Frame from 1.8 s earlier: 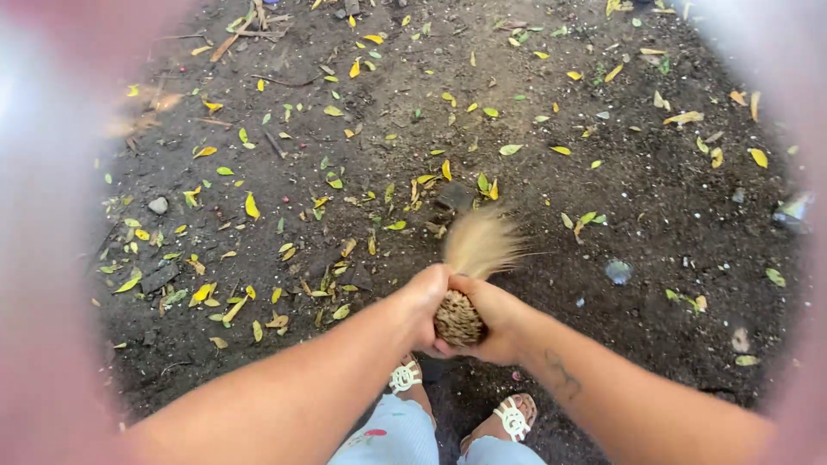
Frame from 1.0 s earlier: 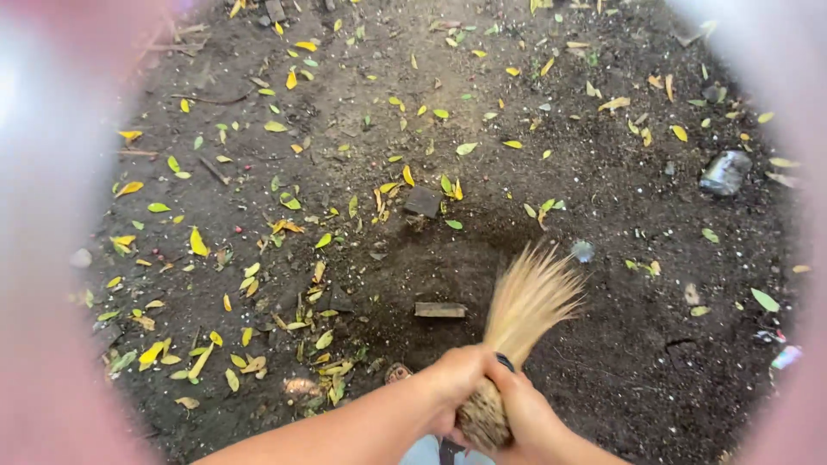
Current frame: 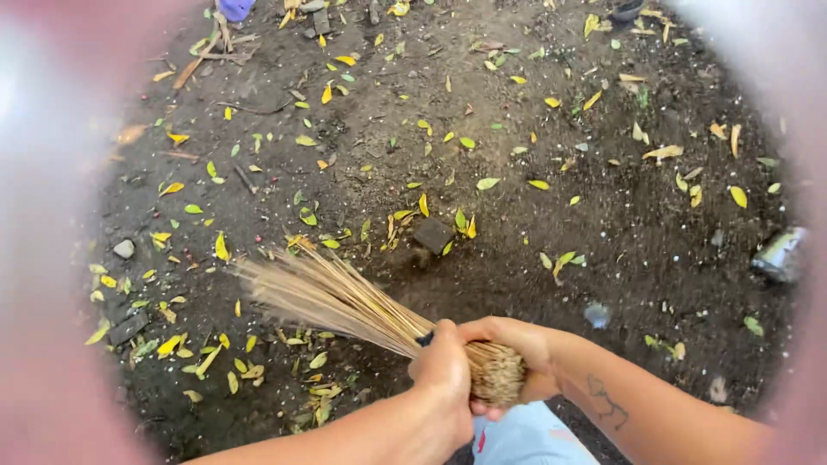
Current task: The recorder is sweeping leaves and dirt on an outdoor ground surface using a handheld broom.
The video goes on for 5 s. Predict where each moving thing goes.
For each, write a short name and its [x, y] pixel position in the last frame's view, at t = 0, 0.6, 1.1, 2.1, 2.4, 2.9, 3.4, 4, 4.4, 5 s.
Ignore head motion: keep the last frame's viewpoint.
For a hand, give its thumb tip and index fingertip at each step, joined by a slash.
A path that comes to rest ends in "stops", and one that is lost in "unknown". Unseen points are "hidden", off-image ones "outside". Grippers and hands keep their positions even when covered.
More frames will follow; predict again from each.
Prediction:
straw stick broom with black band: [384, 323] [551, 166] [577, 117] [570, 62] outside outside outside outside outside outside
left hand: [441, 320]/[471, 344] [574, 191]/[593, 217] [583, 153]/[582, 185] [574, 55]/[560, 84] [590, 32]/[550, 66] [770, 14]/[739, 57] outside outside outside outside
right hand: [450, 334]/[447, 370] [597, 182]/[574, 217] [579, 147]/[555, 159] [552, 59]/[529, 62] [579, 33]/[547, 50] outside outside outside outside outside

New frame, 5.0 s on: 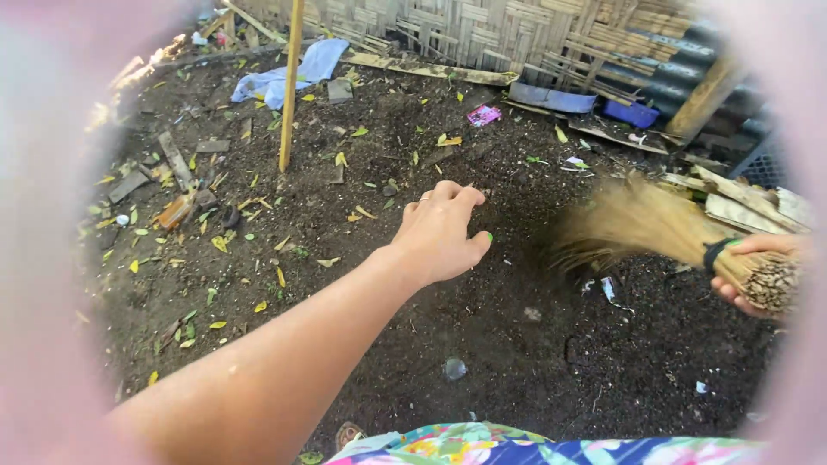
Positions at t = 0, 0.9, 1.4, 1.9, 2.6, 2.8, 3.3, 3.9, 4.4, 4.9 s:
straw stick broom with black band: [682, 240] [558, 235] [411, 167] [223, 233] [222, 143] [165, 218] [296, 34] [315, 29] [365, 56] [376, 36]
left hand: [485, 240]/[479, 198] [477, 240]/[445, 178] [342, 220]/[306, 175] [217, 163]/[202, 128] [140, 169]/[126, 136] [164, 151]/[156, 121] [202, 95]/[188, 74] [208, 75]/[190, 61] [279, 17]/outside [307, 16]/outside
right hand: [722, 259]/[708, 288] [569, 278]/[563, 291] [421, 149]/[424, 165] [240, 216]/[237, 236] [226, 176]/[234, 187] [180, 194]/[184, 218] [293, 72]/[298, 80] [318, 32]/[315, 45] [392, 23]/[384, 43] [396, 30]/[389, 56]

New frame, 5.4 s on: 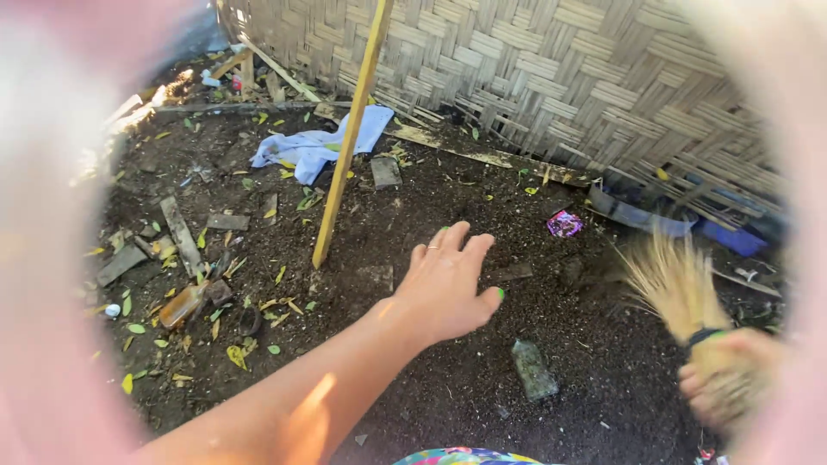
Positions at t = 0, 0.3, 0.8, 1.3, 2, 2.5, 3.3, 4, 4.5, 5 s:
straw stick broom with black band: [694, 316] [595, 301] [584, 225] [538, 206] [554, 237] [580, 315] [541, 264] [563, 275] [565, 267] [572, 266]
left hand: [492, 293]/[482, 235] [530, 308]/[531, 248] [453, 313]/[438, 254] [385, 320]/[356, 258] [469, 316]/[450, 249] [570, 327]/[566, 265] [548, 218]/[546, 254] [558, 256]/[541, 289] [555, 220]/[552, 236] [551, 217]/[553, 232]
right hand: [707, 352]/[701, 361] [666, 300]/[626, 323] [599, 235]/[582, 251] [559, 183]/[545, 204] [594, 220]/[580, 234] [637, 325]/[609, 342] [555, 407]/[577, 312] [590, 229]/[553, 265] [596, 250]/[577, 267] [610, 274]/[583, 281]

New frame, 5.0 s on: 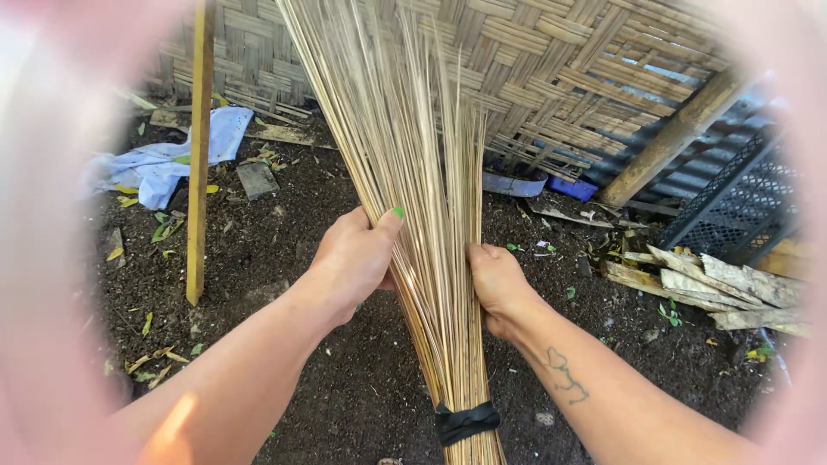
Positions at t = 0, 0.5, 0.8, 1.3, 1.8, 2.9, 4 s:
straw stick broom with black band: [432, 252] [392, 264] [427, 279] [268, 369] outside outside outside
left hand: [395, 212]/[405, 224] [369, 195]/[373, 225] [463, 171]/[397, 100] [237, 268]/[164, 215] outside outside outside
right hand: [467, 249]/[448, 261] [421, 338]/[409, 359] [405, 247]/[383, 263] [184, 306]/[148, 335] outside outside outside

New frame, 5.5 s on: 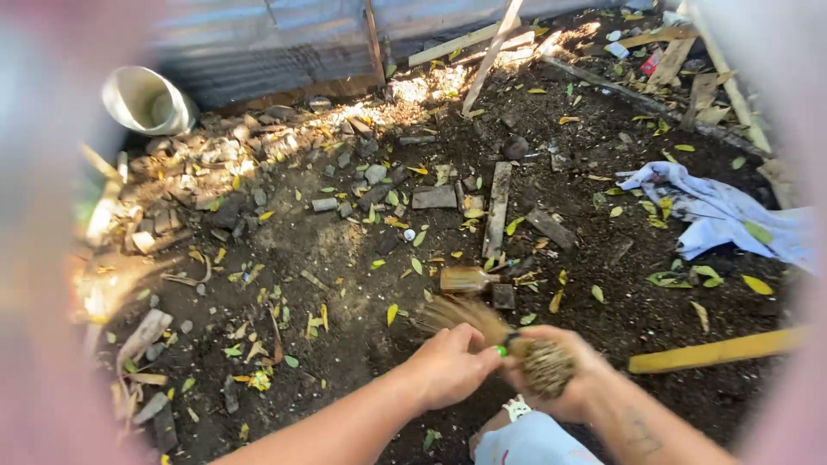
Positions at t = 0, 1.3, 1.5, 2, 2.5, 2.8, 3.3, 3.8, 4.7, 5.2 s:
straw stick broom with black band: [498, 336] [558, 163] [520, 193] [618, 151] [552, 191] [574, 145] [538, 197] [539, 130] [531, 172] [633, 27]
left hand: [499, 353]/[478, 345] [560, 218]/[549, 218] [556, 227]/[552, 237] [594, 223]/[581, 219] [570, 199]/[565, 219] [568, 192]/[559, 200] [555, 207]/[555, 222] [553, 173]/[543, 181] [576, 188]/[576, 201] [637, 71]/[620, 83]
right hand: [526, 329]/[518, 343] [536, 213]/[549, 190] [534, 238]/[512, 248] [575, 220]/[592, 201] [559, 199]/[543, 209] [553, 198]/[557, 187] [541, 213]/[527, 219] [541, 178]/[537, 164] [557, 189]/[544, 201] [624, 67]/[628, 53]

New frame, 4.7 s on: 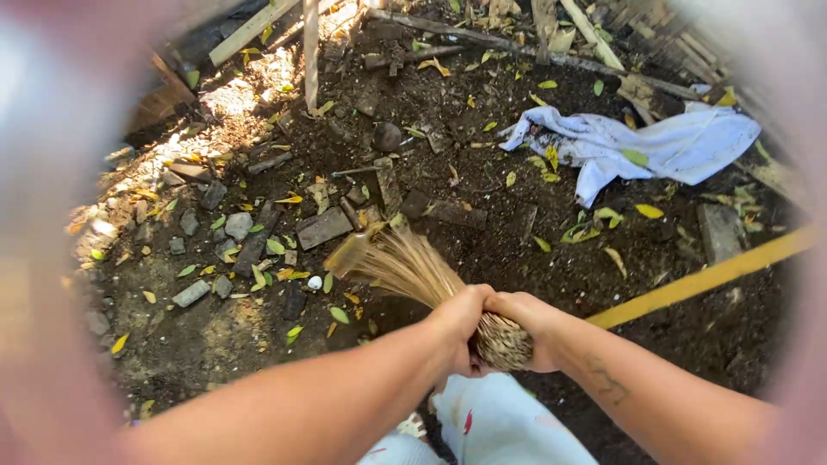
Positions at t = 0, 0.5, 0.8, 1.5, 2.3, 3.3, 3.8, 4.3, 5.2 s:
straw stick broom with black band: [433, 284] [494, 59] [455, 162] [513, 122] [608, 162] [603, 9] outside [574, 19] [566, 91]
left hand: [497, 292]/[502, 307] [524, 135]/[501, 138] [498, 151]/[501, 169] [514, 111]/[503, 142] [611, 162]/[587, 193] [631, 81]/[607, 118] [580, 19]/[563, 37] [573, 41]/[553, 49] [577, 96]/[564, 105]
right hand: [476, 306]/[464, 323] [505, 134]/[498, 97] [488, 170]/[475, 181] [498, 113]/[483, 119] [587, 152]/[562, 155] [614, 56]/[571, 79] [628, 61]/[621, 70] [610, 101]/[617, 108] [585, 150]/[587, 151]

